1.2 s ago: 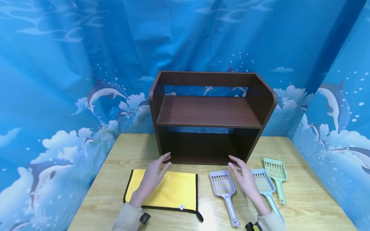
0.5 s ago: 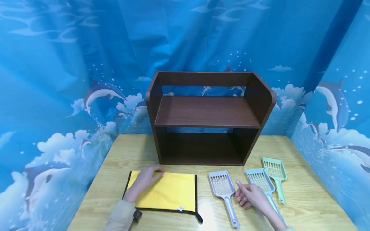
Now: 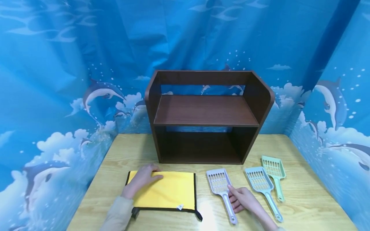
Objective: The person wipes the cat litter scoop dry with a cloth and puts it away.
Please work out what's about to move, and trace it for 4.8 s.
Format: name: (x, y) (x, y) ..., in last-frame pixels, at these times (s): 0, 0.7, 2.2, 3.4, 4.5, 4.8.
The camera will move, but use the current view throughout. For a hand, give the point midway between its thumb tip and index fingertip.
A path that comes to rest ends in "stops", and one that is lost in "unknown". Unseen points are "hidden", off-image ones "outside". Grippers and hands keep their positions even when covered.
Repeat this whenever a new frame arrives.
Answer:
yellow cloth with black trim: (162, 190) (163, 187) (162, 172) (169, 161) (170, 169) (167, 172)
lavender litter scoop: (223, 191) (224, 184) (219, 172) (203, 173) (202, 172) (205, 168)
left hand: (161, 176) (160, 172) (161, 153) (200, 163) (192, 154) (190, 159)
right hand: (228, 193) (228, 188) (224, 177) (203, 176) (204, 175) (208, 172)

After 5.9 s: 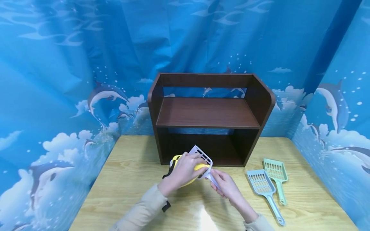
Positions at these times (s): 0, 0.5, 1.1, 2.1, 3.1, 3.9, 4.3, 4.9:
yellow cloth with black trim: (182, 170) (172, 167) (171, 175) (178, 177) (174, 173) (176, 169) (177, 173) (183, 178)
lavender litter scoop: (206, 171) (207, 172) (211, 169) (203, 174) (200, 182) (198, 183) (206, 178) (214, 165)
left hand: (207, 167) (199, 174) (186, 155) (191, 149) (193, 156) (201, 164) (191, 152) (187, 153)
right hand: (209, 174) (210, 175) (215, 174) (209, 179) (208, 184) (206, 184) (213, 181) (219, 169)

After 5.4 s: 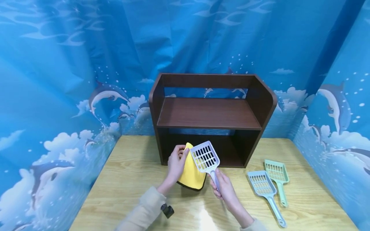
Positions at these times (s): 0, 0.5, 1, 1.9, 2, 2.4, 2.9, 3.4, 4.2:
yellow cloth with black trim: (191, 170) (200, 179) (194, 174) (185, 174) (184, 174) (182, 173) (179, 175) (177, 176) (178, 173)
lavender litter scoop: (209, 166) (211, 160) (208, 165) (207, 169) (207, 170) (200, 177) (202, 174) (203, 175) (209, 165)
left hand: (187, 149) (195, 159) (187, 154) (186, 150) (186, 150) (188, 149) (186, 151) stops
right hand: (213, 173) (213, 167) (211, 172) (212, 177) (211, 178) (207, 184) (209, 180) (210, 181) (215, 171)

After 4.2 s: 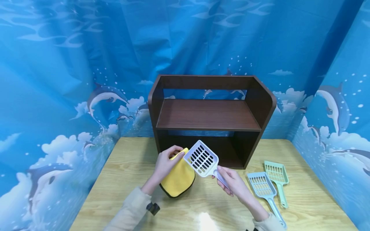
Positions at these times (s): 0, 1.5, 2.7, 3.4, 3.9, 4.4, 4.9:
yellow cloth with black trim: (178, 175) (171, 180) (172, 177) stops
lavender litter scoop: (209, 166) (188, 108) (179, 108) stops
left hand: (184, 153) (178, 159) (179, 159) (180, 159) (182, 161) stops
right hand: (215, 173) (188, 114) (192, 109) (233, 134) (260, 164) (276, 189) (270, 203)

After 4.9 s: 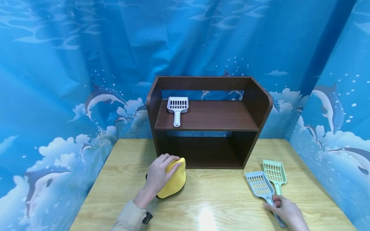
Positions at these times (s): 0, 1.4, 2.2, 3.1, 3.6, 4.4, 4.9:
yellow cloth with black trim: (172, 178) (172, 179) (173, 171) (175, 165) (176, 166) (173, 171) (173, 179)
light blue litter scoop: (265, 193) (232, 176) (209, 174) (199, 173) (200, 173) (204, 173) (200, 179)
left hand: (180, 163) (179, 162) (183, 155) (200, 165) (199, 161) (193, 173) (189, 161)
right hand: (268, 202) (235, 183) (213, 179) (202, 178) (201, 179) (207, 176) (203, 182)

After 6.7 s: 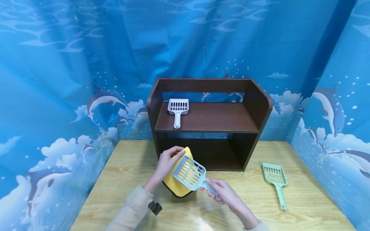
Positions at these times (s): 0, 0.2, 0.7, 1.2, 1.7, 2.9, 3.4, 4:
yellow cloth with black trim: (177, 175) (178, 178) (177, 177) (176, 173) (187, 173) (182, 173) (188, 172) (197, 176)
light blue litter scoop: (198, 180) (200, 177) (202, 176) (201, 182) (194, 186) (207, 176) (214, 166) (211, 165)
left hand: (184, 151) (184, 153) (184, 154) (195, 156) (208, 173) (189, 152) (186, 152) (193, 157)
right hand: (203, 185) (206, 181) (207, 181) (208, 185) (200, 187) (214, 180) (217, 174) (210, 172)

